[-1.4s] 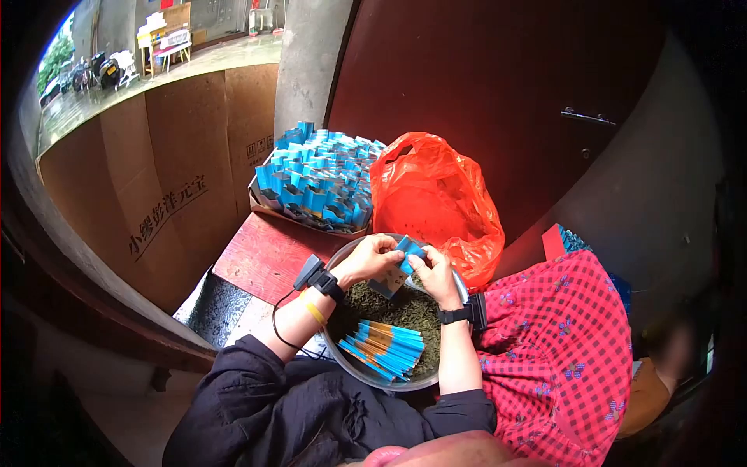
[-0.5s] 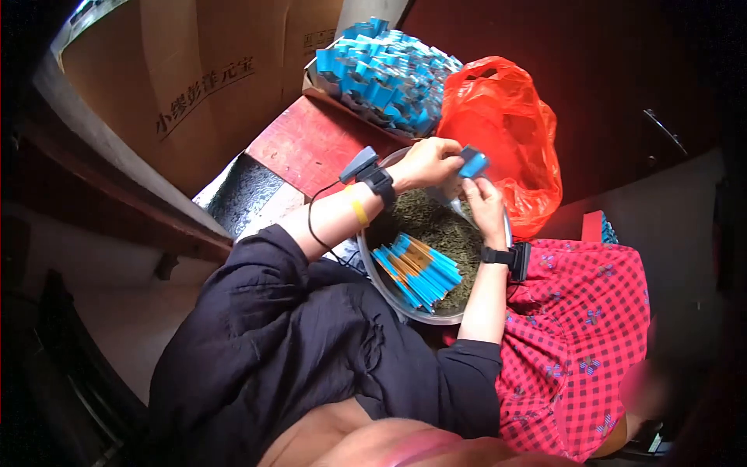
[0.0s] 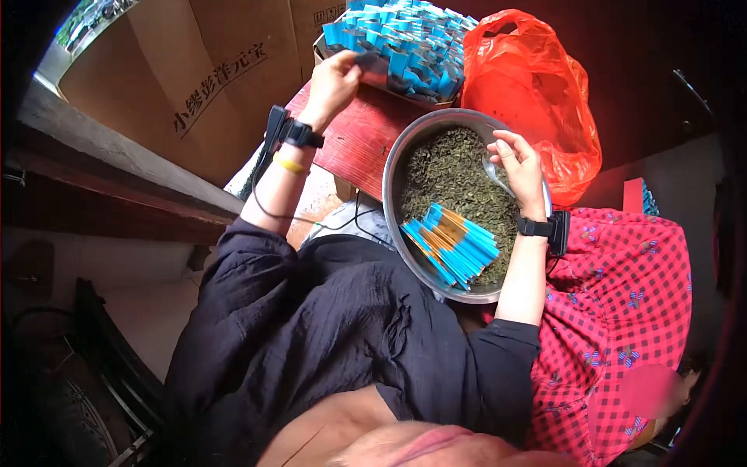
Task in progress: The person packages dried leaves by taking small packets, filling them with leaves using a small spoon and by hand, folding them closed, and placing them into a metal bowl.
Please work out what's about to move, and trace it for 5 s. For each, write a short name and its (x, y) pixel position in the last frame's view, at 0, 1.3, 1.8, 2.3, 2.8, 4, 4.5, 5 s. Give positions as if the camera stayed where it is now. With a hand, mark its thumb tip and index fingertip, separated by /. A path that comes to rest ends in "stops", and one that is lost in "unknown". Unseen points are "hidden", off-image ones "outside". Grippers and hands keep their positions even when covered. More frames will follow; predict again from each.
blue and gold packet: hidden (464, 239) (473, 227) (492, 169) (492, 161) (506, 160) (498, 168) (492, 147)
left hand: (357, 64)/(363, 58) (476, 238)/(474, 233) (478, 227)/(476, 228) (496, 154)/(495, 153) (497, 139)/(500, 142) (500, 183)/(513, 146) (492, 183)/(501, 155) (489, 164)/(483, 138)
right hand: (498, 142)/(494, 134) (491, 160)/(492, 154) (497, 165)/(496, 160) (516, 147)/(507, 149) (531, 147)/(513, 145) (507, 155)/(496, 146) (496, 164)/(491, 164) (521, 143)/(512, 156)

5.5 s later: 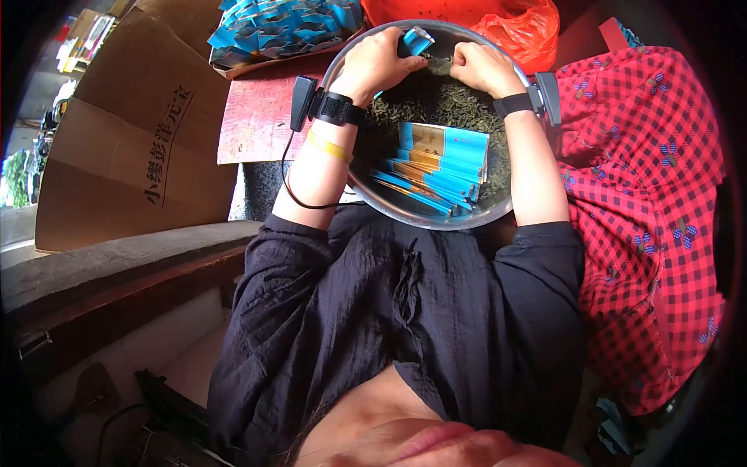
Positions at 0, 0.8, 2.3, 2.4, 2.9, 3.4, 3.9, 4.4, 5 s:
small clear plastic spoon: (440, 65) (430, 60) (441, 57) (439, 64) (442, 49) (445, 34) (428, 36) (425, 34) (431, 52)
right hand: (458, 69)/(464, 66) (435, 53)/(433, 58) (450, 38)/(453, 41) (444, 45)/(448, 48) (429, 40)/(423, 51) (478, 13)/(466, 22) (438, 24)/(436, 23) (446, 18)/(443, 21) (442, 38)/(445, 38)

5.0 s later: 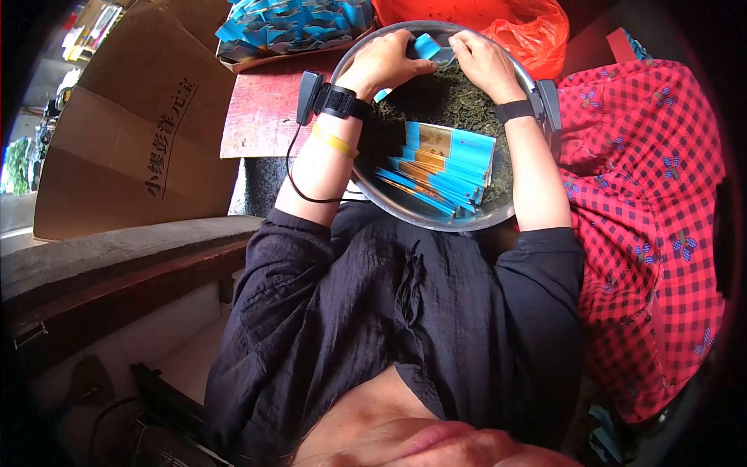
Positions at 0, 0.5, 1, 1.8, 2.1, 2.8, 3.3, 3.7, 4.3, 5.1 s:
small clear plastic spoon: (445, 55) (439, 60) (446, 52) (437, 37) (436, 29) (446, 19) (446, 56) (434, 68) (449, 43) (434, 35)
right hand: (452, 41)/(455, 41) (439, 48)/(438, 50) (465, 27)/(456, 37) (446, 29)/(446, 26) (450, 26)/(451, 21) (478, 15)/(474, 15) (454, 40)/(456, 39) (441, 50)/(438, 51) (463, 28)/(458, 32) (447, 28)/(450, 23)

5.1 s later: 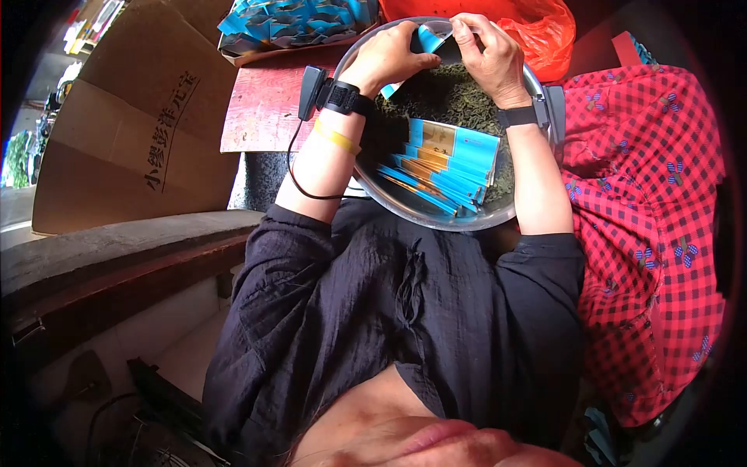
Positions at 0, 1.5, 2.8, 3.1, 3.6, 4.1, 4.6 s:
blue and gold packet: (425, 43) (430, 38) (455, 35) (459, 34) (454, 32) (432, 25) (428, 25)
small clear plastic spoon: (442, 32) (451, 58) stops
left hand: (434, 59)/(421, 30) (443, 55)/(425, 21) (447, 59)/(448, 42) (464, 63)/(453, 44) (449, 35)/(451, 27) (432, 29)/(422, 20) (429, 22)/(422, 17)
right hand: (454, 25)/(457, 20) (445, 34)/(443, 27) (453, 36)/(451, 18) (457, 32)/(449, 24) (519, 1)/outside unknown

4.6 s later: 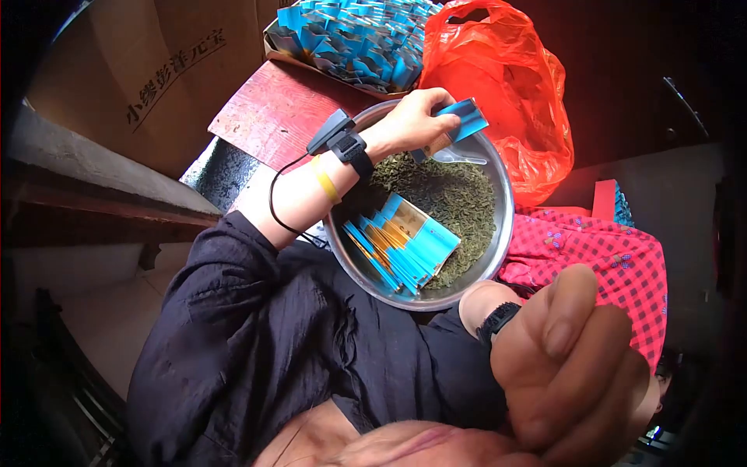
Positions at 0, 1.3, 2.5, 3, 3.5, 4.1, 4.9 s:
blue and gold packet: (455, 124) (459, 124) (471, 122) (355, 83) (381, 52) hidden hidden
blue and gold packet: hidden (425, 228) (425, 228) (425, 228) (425, 228) (425, 228) (454, 146)
left hand: (459, 123)/(454, 114) (455, 123)/(452, 111) (464, 121)/(470, 112) (348, 76)/(351, 69) (367, 35)/(370, 24) (358, 71)/(369, 58) (455, 131)/(455, 134)
right hand: outside/(565, 455) outside (597, 428)/(598, 418) (474, 109)/(473, 102) (471, 125)/(468, 117) (466, 125)/(463, 116) (465, 130)/(465, 120)

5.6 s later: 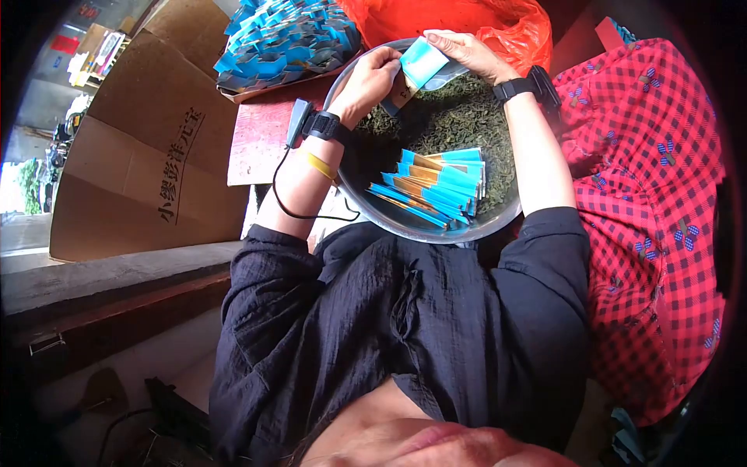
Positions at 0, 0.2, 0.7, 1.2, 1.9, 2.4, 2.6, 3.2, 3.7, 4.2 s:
blue and gold packet: (414, 72) (412, 71) (421, 65) (422, 79) (405, 62) (402, 61) (402, 60) (403, 62) (405, 68) (406, 68)
small clear plastic spoon: (441, 79) (441, 79) (441, 79) (439, 81) (435, 84) (426, 72) (423, 65) (430, 72) (436, 54) (431, 44)
left hand: (400, 61)/(405, 63) (398, 59)/(403, 60) (431, 83)/(417, 53) (427, 95)/(417, 63) (418, 79)/(397, 52) (416, 75)/(393, 53) (415, 74)/(392, 52) (414, 75)/(391, 51) (416, 82)/(396, 57) (415, 82)/(398, 61)
right hand: (430, 39)/(419, 39) (432, 45)/(423, 43) (422, 58)/(418, 59) (426, 80)/(421, 80) (458, 80)/(454, 76) (423, 60)/(422, 60) (425, 58)/(423, 59) (429, 47)/(430, 62) (448, 21)/(446, 40) (441, 21)/(447, 30)

